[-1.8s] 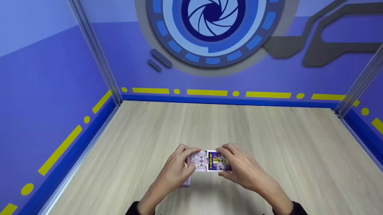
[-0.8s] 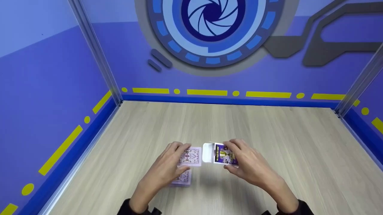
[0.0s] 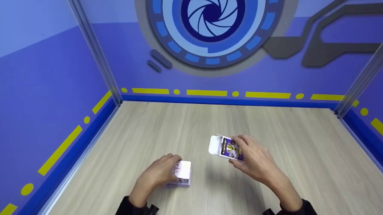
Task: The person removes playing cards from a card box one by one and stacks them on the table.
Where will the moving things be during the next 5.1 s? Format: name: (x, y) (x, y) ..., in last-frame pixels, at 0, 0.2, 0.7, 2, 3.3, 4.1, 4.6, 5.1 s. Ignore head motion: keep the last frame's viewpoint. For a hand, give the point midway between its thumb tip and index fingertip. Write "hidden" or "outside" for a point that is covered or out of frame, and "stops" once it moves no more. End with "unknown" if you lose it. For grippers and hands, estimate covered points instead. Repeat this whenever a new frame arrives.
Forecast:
purple card box: (231, 149) (231, 149) (231, 149) (230, 150) (217, 161) (213, 165) (214, 164) (222, 158)
pink-backed playing card: (180, 170) (181, 172) (182, 175) (183, 177) hidden hidden hidden (182, 178)
left hand: (182, 173) (182, 175) (182, 179) (182, 180) (202, 160) (202, 164) (201, 162) (198, 156)
right hand: (232, 152) (232, 153) (232, 153) (231, 153) (217, 164) (214, 167) (214, 166) (221, 161)

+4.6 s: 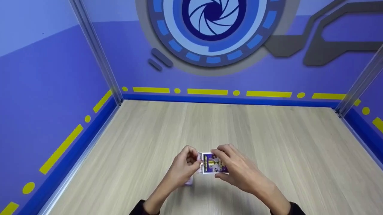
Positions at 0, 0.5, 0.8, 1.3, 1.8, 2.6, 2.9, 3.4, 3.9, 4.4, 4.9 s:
purple card box: (215, 163) (222, 157) (221, 158) (222, 157) (227, 150) (230, 148) (230, 149) stops
pink-backed playing card: (200, 163) (200, 156) (199, 158) (199, 157) (183, 155) (183, 172) (184, 174) stops
left hand: (202, 161) (198, 155) (204, 160) (201, 159) (185, 158) (183, 175) (183, 178) (183, 180) (189, 180) (188, 181) (191, 158)
right hand: (215, 165) (222, 160) (221, 161) (222, 160) (228, 153) (231, 151) unknown

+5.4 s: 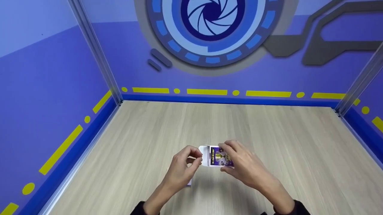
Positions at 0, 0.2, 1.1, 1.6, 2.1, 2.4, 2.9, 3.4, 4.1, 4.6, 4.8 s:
purple card box: (221, 156) (219, 159) (215, 163) (216, 162) (218, 159) (218, 159) (218, 160) (222, 154) (228, 147) stops
pink-backed playing card: hidden hidden hidden (200, 161) (197, 159) (195, 159) (196, 160) (184, 155) (180, 169) (182, 174) (182, 174)
left hand: (203, 159) (203, 158) (203, 161) (201, 159) (198, 155) (201, 158) (201, 162) (186, 158) (179, 172) (181, 177) (181, 178)
right hand: (221, 160) (219, 162) (216, 165) (217, 164) (217, 162) (218, 162) (218, 162) (222, 157) (229, 151) stops

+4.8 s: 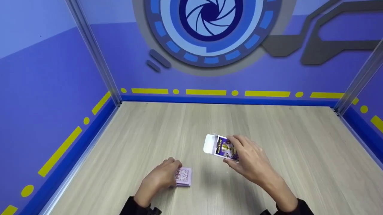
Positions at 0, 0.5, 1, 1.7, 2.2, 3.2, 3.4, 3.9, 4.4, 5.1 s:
purple card box: (227, 148) (226, 147) (226, 149) (224, 151) (220, 157) (213, 163) (213, 163) (215, 161) (217, 158) (219, 156)
pink-backed playing card: hidden hidden hidden hidden hidden hidden hidden (197, 162) (195, 158) (191, 156)
left hand: (181, 179) (180, 180) (179, 178) (184, 169) (197, 159) (201, 163) (201, 164) (196, 160) (200, 161) (192, 158)
right hand: (228, 152) (228, 152) (227, 152) (225, 155) (220, 160) (213, 166) (213, 167) (214, 165) (217, 162) (219, 160)

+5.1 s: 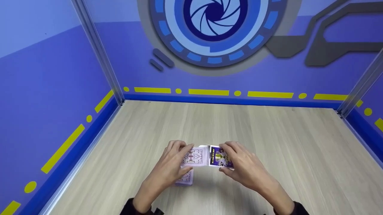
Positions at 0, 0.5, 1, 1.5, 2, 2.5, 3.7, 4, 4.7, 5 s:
purple card box: (221, 156) (228, 150) (232, 149) (231, 151) (230, 151) (230, 151) (226, 154) (221, 158) (217, 163) (216, 163)
pink-backed playing card: (194, 156) (182, 155) (181, 163) (183, 173) (184, 175) stops
left hand: (195, 158) (183, 156) (180, 166) (184, 176) (184, 179) (189, 180) (198, 154) (204, 158) (205, 161) (204, 162)
right hand: (222, 160) (229, 153) (233, 152) (232, 154) (232, 154) (231, 155) (227, 158) (222, 161) (216, 166) (216, 167)

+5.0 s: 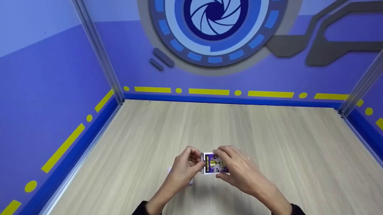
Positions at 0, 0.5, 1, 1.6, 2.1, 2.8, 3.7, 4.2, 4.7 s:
purple card box: (216, 163) (219, 160) (220, 159) (224, 155) (228, 151) stops
pink-backed playing card: hidden (199, 160) (198, 159) (194, 155) (181, 160) (183, 173) stops
left hand: (205, 161) (200, 156) (205, 164) (197, 157) (184, 162) (184, 176) (184, 178) (182, 174) (185, 176)
right hand: (216, 166) (219, 164) (220, 162) (225, 159) (229, 153) (230, 154) stops

